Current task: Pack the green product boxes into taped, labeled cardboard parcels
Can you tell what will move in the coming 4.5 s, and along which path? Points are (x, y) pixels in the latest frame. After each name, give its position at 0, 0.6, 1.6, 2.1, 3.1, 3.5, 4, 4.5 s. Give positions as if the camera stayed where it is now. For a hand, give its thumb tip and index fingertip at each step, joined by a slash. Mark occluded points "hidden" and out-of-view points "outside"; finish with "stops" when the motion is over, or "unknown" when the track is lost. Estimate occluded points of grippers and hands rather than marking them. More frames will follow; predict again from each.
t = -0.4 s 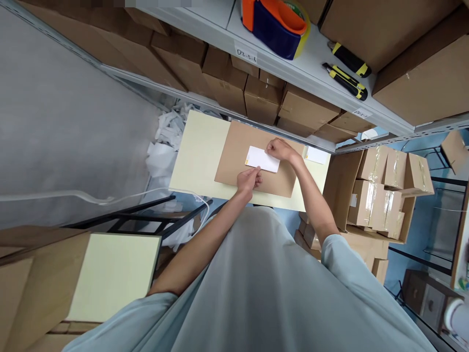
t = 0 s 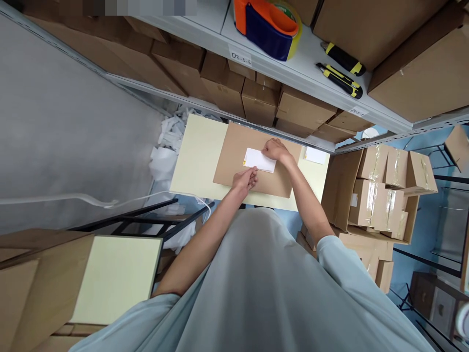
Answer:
white shipping label: (259, 160) (259, 160) (257, 159) (252, 157) (256, 155) (258, 159) (258, 159) (273, 155)
taped cardboard parcel: (256, 161) (256, 161) (256, 161) (256, 161) (256, 161) (257, 164) (256, 166) (261, 171)
left hand: (259, 166)/(255, 170) (257, 164)/(255, 168) (246, 162)/(249, 147) (248, 164)/(257, 153) (245, 160)/(257, 151) (225, 159)/(230, 145) (204, 175)/(208, 175) (210, 175)/(216, 172)
right hand: (263, 150)/(265, 152) (264, 151)/(264, 151) (266, 167)/(271, 154) (255, 164)/(260, 152) (254, 161)/(256, 149) (277, 170)/(285, 161) (281, 191)/(283, 183) (298, 202)/(301, 187)

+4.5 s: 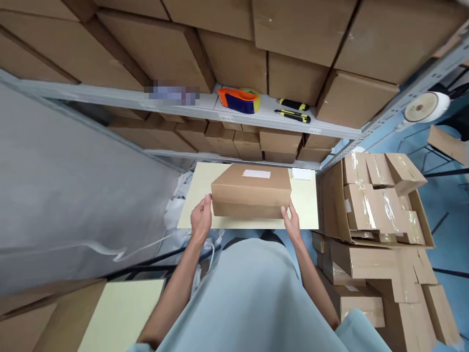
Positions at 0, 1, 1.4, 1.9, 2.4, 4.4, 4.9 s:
taped cardboard parcel: (251, 191) (324, 329) (342, 314) (364, 288) (376, 294) (361, 285) (359, 277)
left hand: (206, 196)/(213, 196) (309, 312)/(306, 291) (330, 315)/(330, 315) (361, 301)/(360, 299) (363, 292)/(358, 290) (357, 290)/(353, 288) (359, 279)/(355, 276)
right hand: (282, 207)/(287, 197) outside outside/(404, 345) (404, 303)/(408, 293) (412, 297)/(410, 292) (393, 287)/(394, 283) (388, 281)/(385, 277)

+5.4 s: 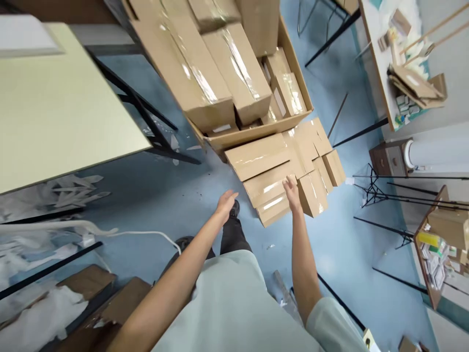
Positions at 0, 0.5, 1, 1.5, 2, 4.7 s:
right hand: (282, 180)/(284, 175) outside/(51, 248) unknown

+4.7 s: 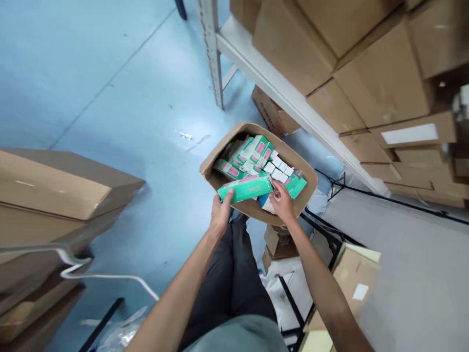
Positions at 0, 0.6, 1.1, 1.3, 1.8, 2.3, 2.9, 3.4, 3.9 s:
green product box: (245, 189) (330, 349) outside hidden hidden hidden hidden hidden hidden
right hand: (270, 194)/(269, 180) outside unknown

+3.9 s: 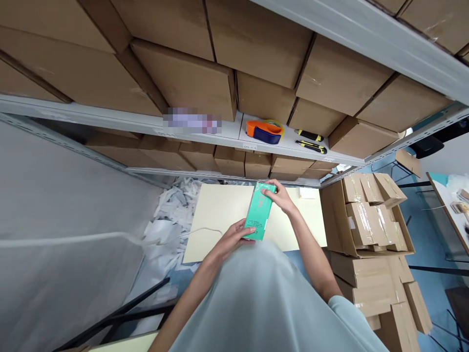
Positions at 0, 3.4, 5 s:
green product box: (259, 211) (207, 210) (210, 209)
right hand: (262, 190)/(265, 187) (206, 194)/(216, 189) outside

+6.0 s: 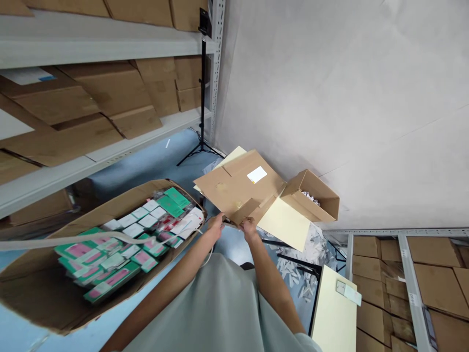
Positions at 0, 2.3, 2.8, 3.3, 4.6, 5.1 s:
foldable cardboard carton: (240, 187) outside outside outside outside outside
left hand: (223, 207)/(224, 210) (388, 323)/(387, 321) (388, 330)/(382, 333) unknown
right hand: (240, 210)/(244, 217) outside outside outside outside outside

